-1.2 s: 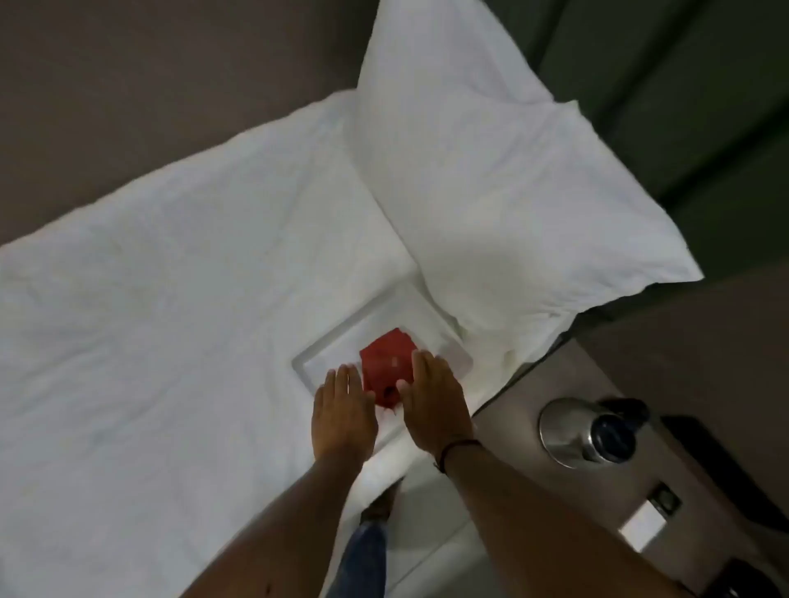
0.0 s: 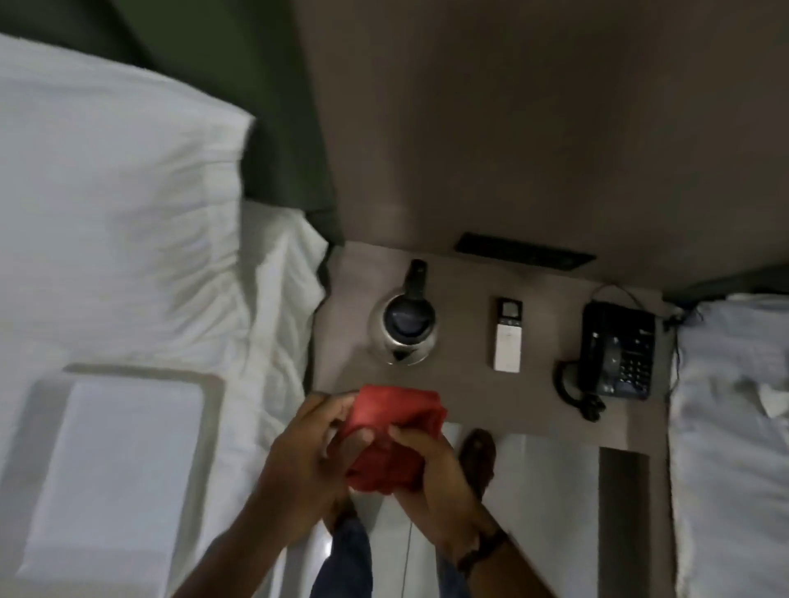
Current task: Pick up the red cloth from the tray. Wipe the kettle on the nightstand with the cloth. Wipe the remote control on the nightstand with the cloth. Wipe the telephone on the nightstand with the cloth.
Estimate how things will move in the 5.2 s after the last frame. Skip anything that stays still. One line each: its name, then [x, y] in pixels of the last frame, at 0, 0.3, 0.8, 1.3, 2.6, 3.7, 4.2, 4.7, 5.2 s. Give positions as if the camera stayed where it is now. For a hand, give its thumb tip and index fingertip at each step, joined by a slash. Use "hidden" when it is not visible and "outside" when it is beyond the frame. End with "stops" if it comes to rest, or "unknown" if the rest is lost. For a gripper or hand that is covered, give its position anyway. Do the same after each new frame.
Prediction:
red cloth: [392, 438] [508, 376] [445, 323] [436, 289] [516, 310] [696, 339] [624, 334] [631, 389] [659, 316]
left hand: [369, 427]/[364, 396] [445, 352]/[418, 286] [424, 349]/[414, 290] [422, 353]/[410, 293] [520, 369]/[484, 340] [632, 399]/[585, 344] [616, 376]/[581, 346] [616, 373]/[576, 344] [626, 389]/[580, 341]
right hand: [373, 442]/[365, 415] [517, 370]/[509, 356] [436, 325]/[444, 297] [430, 284]/[419, 279] [509, 327]/[502, 296] [690, 333]/[687, 323] [599, 348]/[609, 317] [623, 404]/[610, 385] [653, 325]/[654, 302]

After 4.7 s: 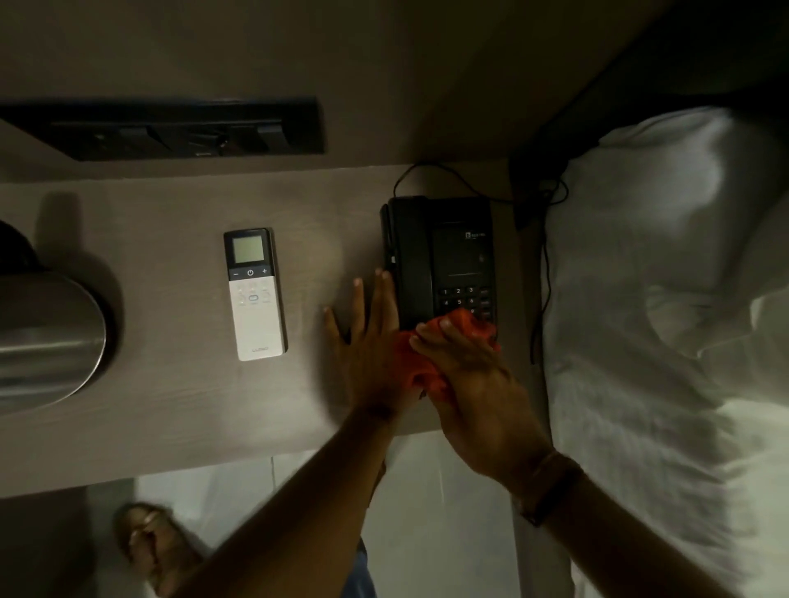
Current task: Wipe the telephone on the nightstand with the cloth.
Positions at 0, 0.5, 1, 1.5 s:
red cloth: [444, 349] [476, 206] [504, 311] outside
left hand: [433, 320]/[384, 280] [456, 339]/[382, 275] [452, 342]/[379, 275] outside
right hand: [433, 378]/[424, 343] [472, 223]/[472, 180] [516, 323]/[492, 306] outside

